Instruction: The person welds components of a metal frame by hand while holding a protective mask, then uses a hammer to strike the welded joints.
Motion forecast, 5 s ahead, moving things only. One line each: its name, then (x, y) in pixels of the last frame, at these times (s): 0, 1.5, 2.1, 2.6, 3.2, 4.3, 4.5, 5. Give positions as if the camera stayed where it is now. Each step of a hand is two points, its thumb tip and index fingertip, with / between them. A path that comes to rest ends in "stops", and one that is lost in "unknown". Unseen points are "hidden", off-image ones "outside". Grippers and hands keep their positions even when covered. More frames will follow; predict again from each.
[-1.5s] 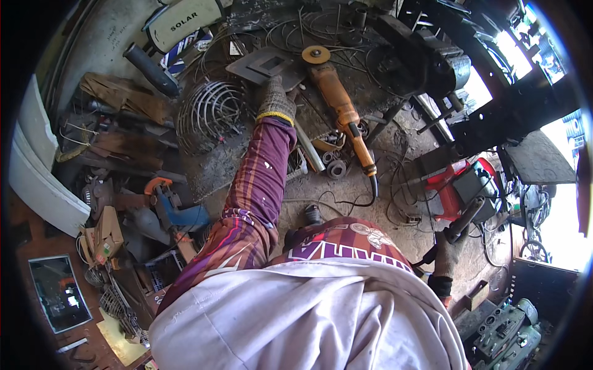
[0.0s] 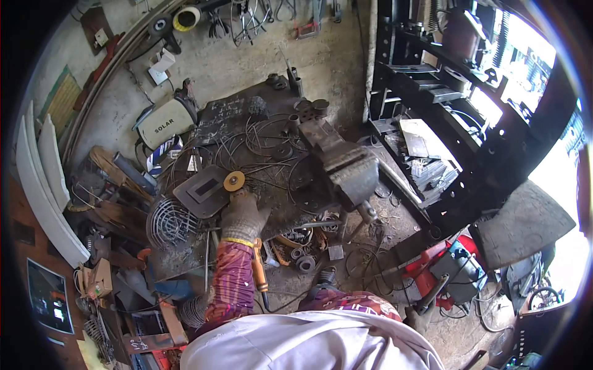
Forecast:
welding electrode holder: (433, 292) (429, 281) (456, 303) (448, 327) (381, 366) (330, 367) (322, 367) (320, 364)
thin welding rod: hidden hidden (417, 260) (408, 291) (297, 340) outside (280, 369) (281, 367)
left hand: (267, 209)/(253, 203) outside (375, 196)/(384, 207) (370, 249)/(374, 250) (251, 337)/(256, 331) outside/(275, 362) outside/(276, 362) outside/(276, 362)
right hand: (409, 312)/(431, 296) (411, 291)/(436, 284) (445, 332)/(440, 297) (430, 353)/(434, 316) outside/(376, 346) outside/(317, 366) outside outside/(311, 367)

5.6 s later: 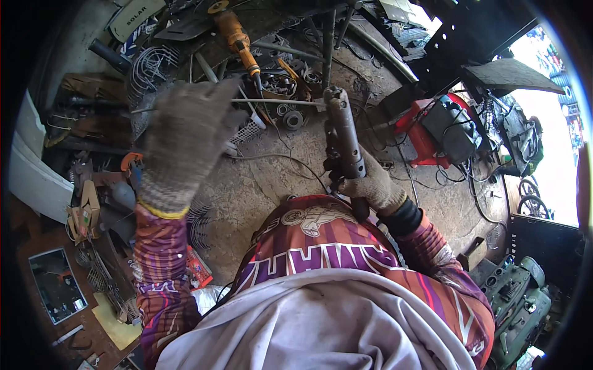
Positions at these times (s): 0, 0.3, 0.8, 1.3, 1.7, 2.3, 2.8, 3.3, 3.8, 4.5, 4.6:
welding electrode holder: (345, 139) (348, 136) (357, 131) (340, 144) (337, 144) (335, 140) (346, 137) (355, 132) (355, 127) (358, 114) (357, 114)
thin welding rod: (243, 100) (250, 111) (277, 116) (250, 104) (247, 110) (250, 110) (265, 105) (283, 113) (288, 121) (294, 103) (294, 102)
left hand: (236, 107)/(232, 83) (211, 124)/(205, 110) (237, 136)/(234, 128) (198, 110)/(197, 91) (199, 114)/(195, 97) (203, 117)/(200, 102) (227, 118)/(219, 105) (237, 127)/(232, 113) (249, 142)/(245, 129) (253, 128)/(249, 117) (250, 125)/(251, 117)
right hand: (343, 192)/(333, 144) (347, 190)/(338, 139) (349, 183)/(344, 135) (342, 198)/(332, 148) (338, 193)/(334, 141) (336, 181)/(330, 136) (339, 178)/(335, 134) (343, 170)/(340, 134) (343, 162)/(351, 117) (344, 154)/(349, 114) (344, 154)/(348, 116)

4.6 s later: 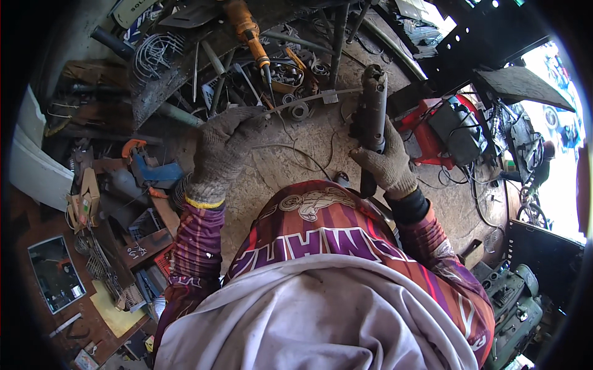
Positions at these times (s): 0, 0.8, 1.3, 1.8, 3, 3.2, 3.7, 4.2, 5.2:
handheld welding mask: (191, 16) (191, 16) (191, 16) (191, 16) (191, 16) (186, 17) (166, 7) (92, 104) (111, 100)
welding electrode holder: (372, 115) (380, 124) (393, 126) (394, 128) (400, 106) (393, 115) (364, 145) (285, 138) (193, 146)
thin welding rod: (309, 98) (313, 91) (333, 88) (339, 92) (375, 21) (371, 19) (357, 28) (250, 60) (192, 78)
left hand: (262, 121)/(263, 111) (265, 104)/(263, 97) (285, 91)/(284, 85) (293, 95)/(290, 87) (203, 22)/(208, 27) (202, 18)/(211, 23) (173, 9)/(180, 5) (92, 148)/(95, 132) (91, 132)/(100, 120)
right hand: (356, 156)/(362, 115) (353, 161)/(361, 122) (363, 160)/(372, 122) (365, 162)/(365, 149) (386, 116)/(379, 105) (371, 130)/(365, 119) (345, 156)/(347, 142) (253, 158)/(268, 141) (177, 155)/(190, 148)

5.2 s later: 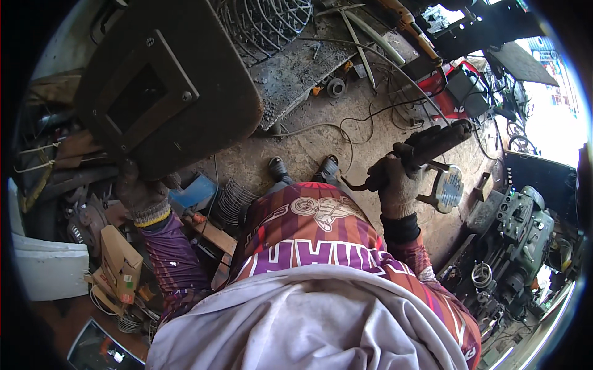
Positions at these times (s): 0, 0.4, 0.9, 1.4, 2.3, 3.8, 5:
handheld welding mask: (165, 91) (160, 87) (159, 89) (160, 79) (269, 72) (139, 57) (279, 73)
welding electrode holder: (434, 146) (427, 136) (420, 134) (415, 138) (424, 146) (429, 150) (421, 139)
thin welding rod: (389, 62) (386, 61) (370, 65) (366, 67) (407, 95) (379, 73) (415, 90)
left hand: (125, 165)/(142, 137) (125, 170)/(138, 137) (130, 175)/(142, 139) (122, 161)/(137, 131) (198, 132)/(188, 105) (99, 137)/(107, 110) (199, 136)/(183, 108)
right hand: (388, 158)/(394, 146) (393, 150)/(392, 141) (386, 152)/(386, 141) (377, 152)/(382, 142) (381, 158)/(387, 144) (383, 162)/(389, 149) (390, 155)/(390, 143)

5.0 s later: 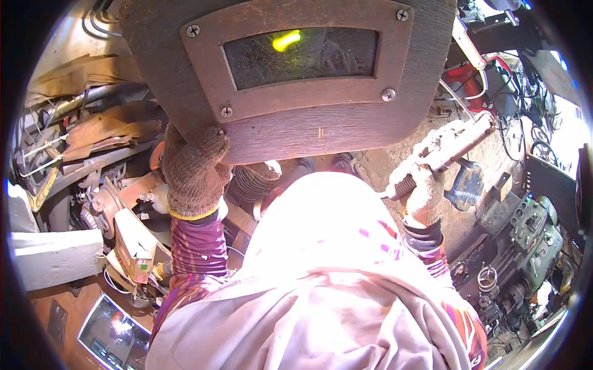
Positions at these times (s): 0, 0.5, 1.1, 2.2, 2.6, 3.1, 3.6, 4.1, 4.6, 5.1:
handheld welding mask: (295, 67) (201, 59) (261, 65) (289, 68) (289, 69) (288, 69) (158, 71) (131, 78) (149, 70) (264, 76)
welding electrode holder: (449, 149) (462, 173) (454, 167) (453, 164) (454, 164) (449, 162) (461, 170) (449, 164) (445, 159) (440, 156)
thin welding rod: (450, 92) (429, 84) (431, 95) (442, 107) (443, 109) (443, 108) (429, 66) (404, 70) (402, 74) (428, 100)
left hand: (204, 140)/(185, 107) (134, 155)/(135, 112) (173, 144)/(165, 107) (197, 150)/(174, 117) (201, 144)/(185, 121) (198, 154)/(179, 127) (103, 171)/(104, 140) (96, 161)/(99, 135) (107, 157)/(107, 127) (192, 152)/(171, 111)
right hand: (414, 163)/(416, 147) (410, 173)/(422, 158) (402, 164)/(417, 151) (401, 165)/(417, 150) (402, 166)/(415, 151) (401, 164)/(415, 149) (414, 167)/(425, 152) (403, 167)/(411, 153) (394, 165)/(404, 151) (392, 162)/(402, 148)

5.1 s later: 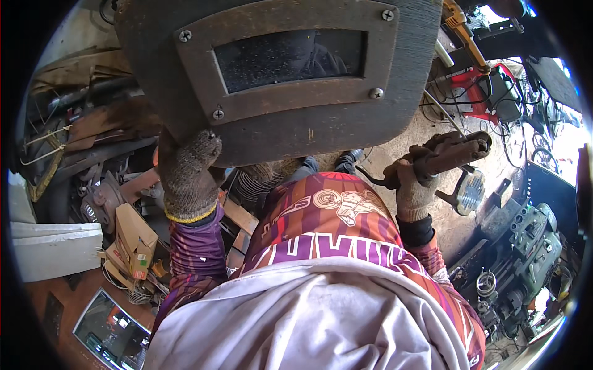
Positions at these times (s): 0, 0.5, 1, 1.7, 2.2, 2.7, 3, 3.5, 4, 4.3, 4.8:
handheld welding mask: (283, 69) (289, 71) (284, 72) (285, 71) (107, 70) (127, 68) (164, 69) (133, 33) outside outside outside
welding electrode holder: (447, 157) (447, 159) (446, 158) (446, 157) (467, 174) (459, 166) (468, 169) (472, 177) (470, 189) (467, 196) (467, 190)
thin welding rod: (435, 103) (438, 109) (437, 111) (440, 111) (448, 64) (423, 70) (448, 70) (462, 71) (466, 89) (471, 99) (471, 97)
left hand: (206, 141)/(185, 100) (184, 140)/(178, 110) (199, 150)/(182, 114) (202, 147)/(182, 120) (82, 162)/(88, 141) (96, 158)/(98, 125) (117, 159)/(119, 123) (113, 94)/(119, 69) outside outside outside
right hand: (400, 162)/(409, 149) (399, 162)/(414, 150) (396, 162)/(409, 147) (400, 160)/(410, 148) (422, 169)/(433, 154) (412, 168)/(421, 154) (422, 168)/(431, 154) (431, 173)/(440, 159) (432, 184)/(438, 173) (434, 188)/(439, 178) (433, 182)/(438, 172)

